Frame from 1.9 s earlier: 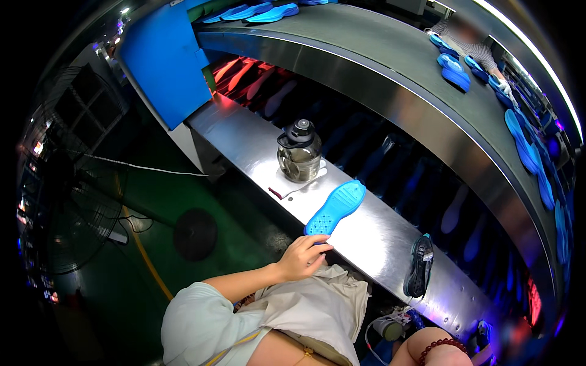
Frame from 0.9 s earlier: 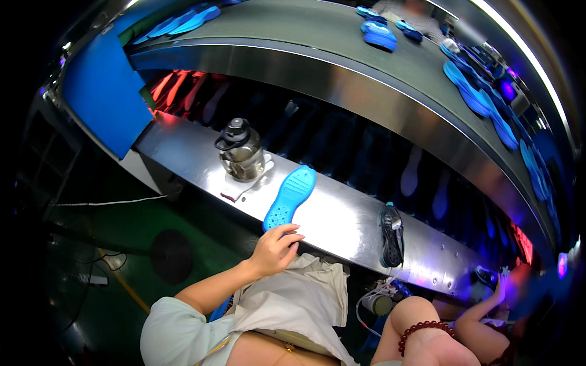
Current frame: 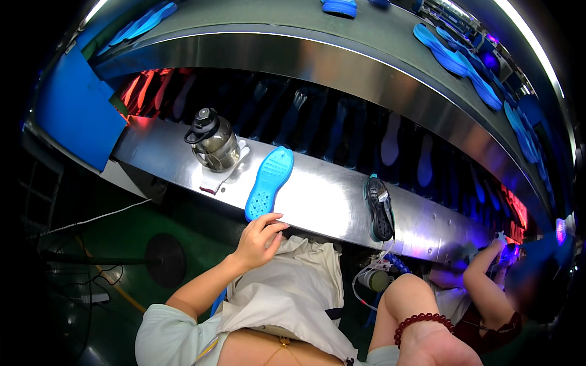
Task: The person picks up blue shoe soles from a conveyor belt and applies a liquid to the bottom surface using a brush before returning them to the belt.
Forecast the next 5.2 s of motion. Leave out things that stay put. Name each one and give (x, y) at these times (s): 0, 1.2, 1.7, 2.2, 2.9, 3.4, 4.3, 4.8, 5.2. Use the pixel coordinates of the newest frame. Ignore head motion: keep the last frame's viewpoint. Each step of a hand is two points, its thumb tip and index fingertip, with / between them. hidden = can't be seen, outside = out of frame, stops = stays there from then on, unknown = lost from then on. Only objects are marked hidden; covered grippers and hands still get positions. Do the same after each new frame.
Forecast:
blue shoe sole: (339, 4) (339, 4) (339, 4) (339, 4) (339, 4) (339, 4) outside (427, 33) (478, 75)
blue shoe sole: (339, 12) (339, 12) (339, 12) (339, 12) (339, 12) (339, 12) (310, 2) (429, 49) (478, 89)
left hand: (278, 235)/(284, 227) (274, 239)/(281, 229) (272, 244)/(277, 234) (266, 252)/(262, 241) (230, 226)/(229, 222) (313, 215)/(318, 199) (321, 217)/(321, 199) (320, 216)/(320, 197) unknown

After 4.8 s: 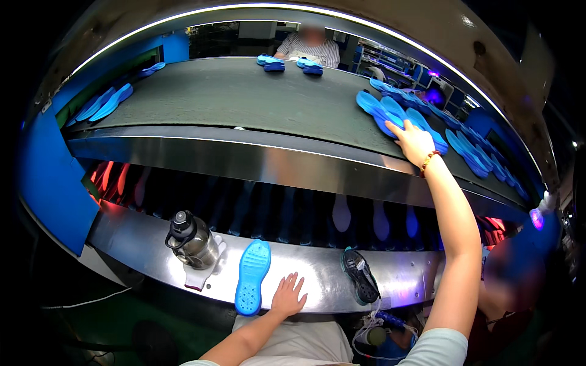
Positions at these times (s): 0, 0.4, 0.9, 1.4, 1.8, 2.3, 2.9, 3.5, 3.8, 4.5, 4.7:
blue shoe sole: (381, 112) (428, 131) (409, 192) (309, 303) (303, 302) (304, 303) (307, 299) (419, 196) (327, 289) (305, 289) (305, 289)
blue shoe sole: (383, 124) (430, 142) (445, 138) stops
right hand: (399, 141)/(388, 124) (443, 158)/(434, 141) (400, 245)/(393, 235) (311, 333)/(311, 320) (376, 309)/(356, 315) (375, 314)/(364, 314) (388, 305)/(384, 296) (388, 301)/(385, 291) (389, 305)/(386, 293) (374, 294)/(384, 284) (378, 295)/(386, 283)

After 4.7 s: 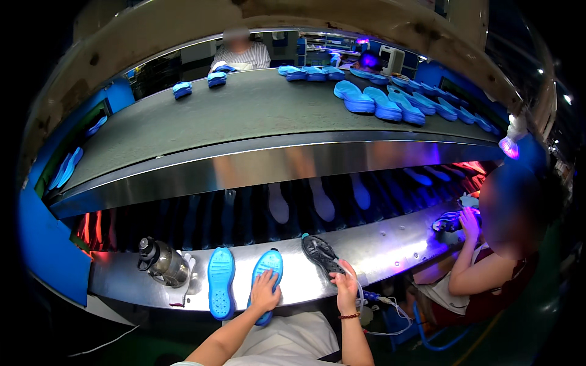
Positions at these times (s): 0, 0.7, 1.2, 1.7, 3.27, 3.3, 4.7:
black-handled brush with hose: (337, 265) (331, 266) (334, 272) (330, 271) (320, 267) (320, 267) (358, 266)
left hand: (278, 288)/(276, 275) (350, 124)/(342, 90) (290, 284)/(282, 264) (282, 282)/(279, 265) (280, 282)/(279, 265) (280, 282)/(279, 266) (263, 325)/(242, 316)
right hand: (337, 275)/(344, 261) (326, 278)/(333, 268) (332, 278)/(337, 272) (325, 262)/(328, 256) (318, 255)/(319, 252) (317, 255)/(318, 252) (352, 259)/(351, 257)

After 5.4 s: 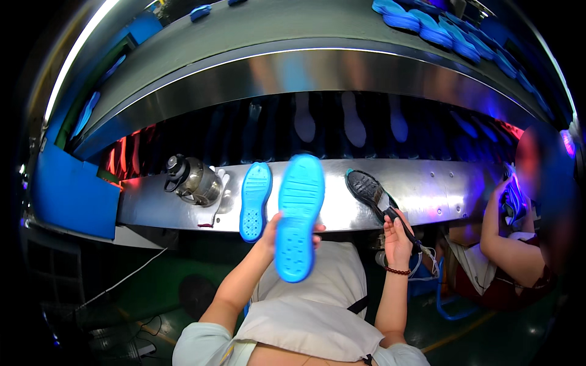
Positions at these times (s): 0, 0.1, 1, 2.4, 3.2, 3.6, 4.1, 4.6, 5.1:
blue shoe sole: (299, 217) (318, 214) (333, 219) (302, 190) (270, 177) (275, 165) (347, 187) (338, 222) (317, 220)
black-handled brush with hose: (396, 218) (393, 215) (357, 193) (350, 236) (359, 227) (354, 226) (345, 248) (366, 253) (374, 254)
left hand: (278, 211)/(317, 212) (312, 207)/(332, 208) (301, 201)/(343, 201) (258, 189)/(319, 176) (222, 181)/(286, 156) (232, 175)/(292, 150) (298, 196)/(328, 191) (312, 209)/(327, 221) (281, 195)/(301, 206)
right hand: (397, 221)/(395, 211) (394, 218)/(393, 206) (347, 190)/(346, 184) (342, 242)/(337, 231) (354, 241)/(351, 226) (349, 238)/(343, 225) (336, 255)/(328, 244) (355, 261)/(347, 252) (365, 259)/(356, 250)

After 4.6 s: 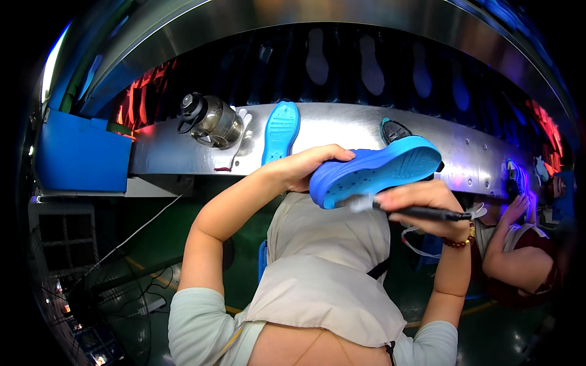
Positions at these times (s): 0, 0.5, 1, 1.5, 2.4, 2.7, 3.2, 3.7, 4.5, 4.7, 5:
blue shoe sole: (375, 172) (353, 167) (334, 142) (339, 154) (317, 128) (350, 105) (356, 98) (383, 151) (355, 191) (349, 179) (359, 167)
black-handled brush with hose: (407, 210) (413, 212) (395, 187) (375, 193) (397, 200) (378, 196) (390, 192) (386, 209) (409, 209) (414, 205) (416, 164)
left hand: (350, 154)/(361, 169) (316, 135)/(335, 149) (300, 120)/(337, 119) (307, 130)/(354, 134) (268, 105)/(328, 95) (307, 131)/(352, 114) (313, 121)/(351, 113) (348, 132)/(373, 141) (338, 165)/(349, 181) (332, 163)/(342, 173) (332, 154)/(352, 156)
right hand: (394, 217)/(388, 206) (402, 217)/(395, 206) (392, 194)/(388, 178) (362, 189)/(362, 179) (394, 207)/(390, 193) (380, 206)/(378, 191) (388, 200)/(385, 184) (378, 215)/(372, 202) (401, 214)/(397, 205) (403, 217)/(395, 202) (414, 163)/(406, 157)

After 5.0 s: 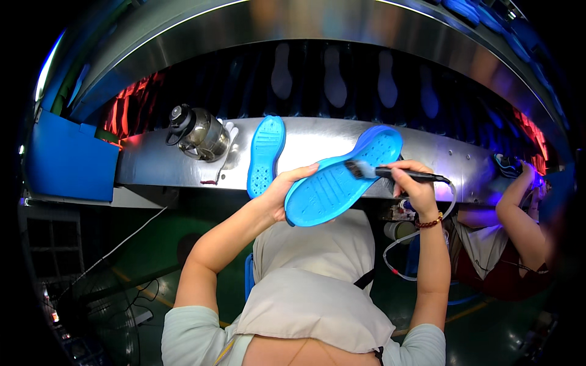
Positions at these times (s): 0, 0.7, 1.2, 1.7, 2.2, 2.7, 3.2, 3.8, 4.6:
blue shoe sole: (342, 178) outside outside outside outside outside outside hidden hidden
blue shoe sole: hidden outside outside outside outside outside (344, 89) (345, 186) (350, 185)
black-handled brush with hose: (396, 173) (398, 200) (398, 195) (387, 196) (403, 195) (411, 194) (424, 197) (381, 158) (386, 168)
left hand: (317, 166)/(335, 167) outside outside outside outside outside (287, 113)/(346, 119) (311, 158)/(364, 170) (315, 154)/(366, 167)
right hand: (393, 172)/(386, 167) (403, 198)/(395, 192) (401, 192)/(393, 187) (386, 191)/(377, 187) (406, 193)/(399, 187) (412, 187)/(408, 180) (425, 201)/(427, 190) (383, 156)/(379, 149) (375, 168)/(373, 158)

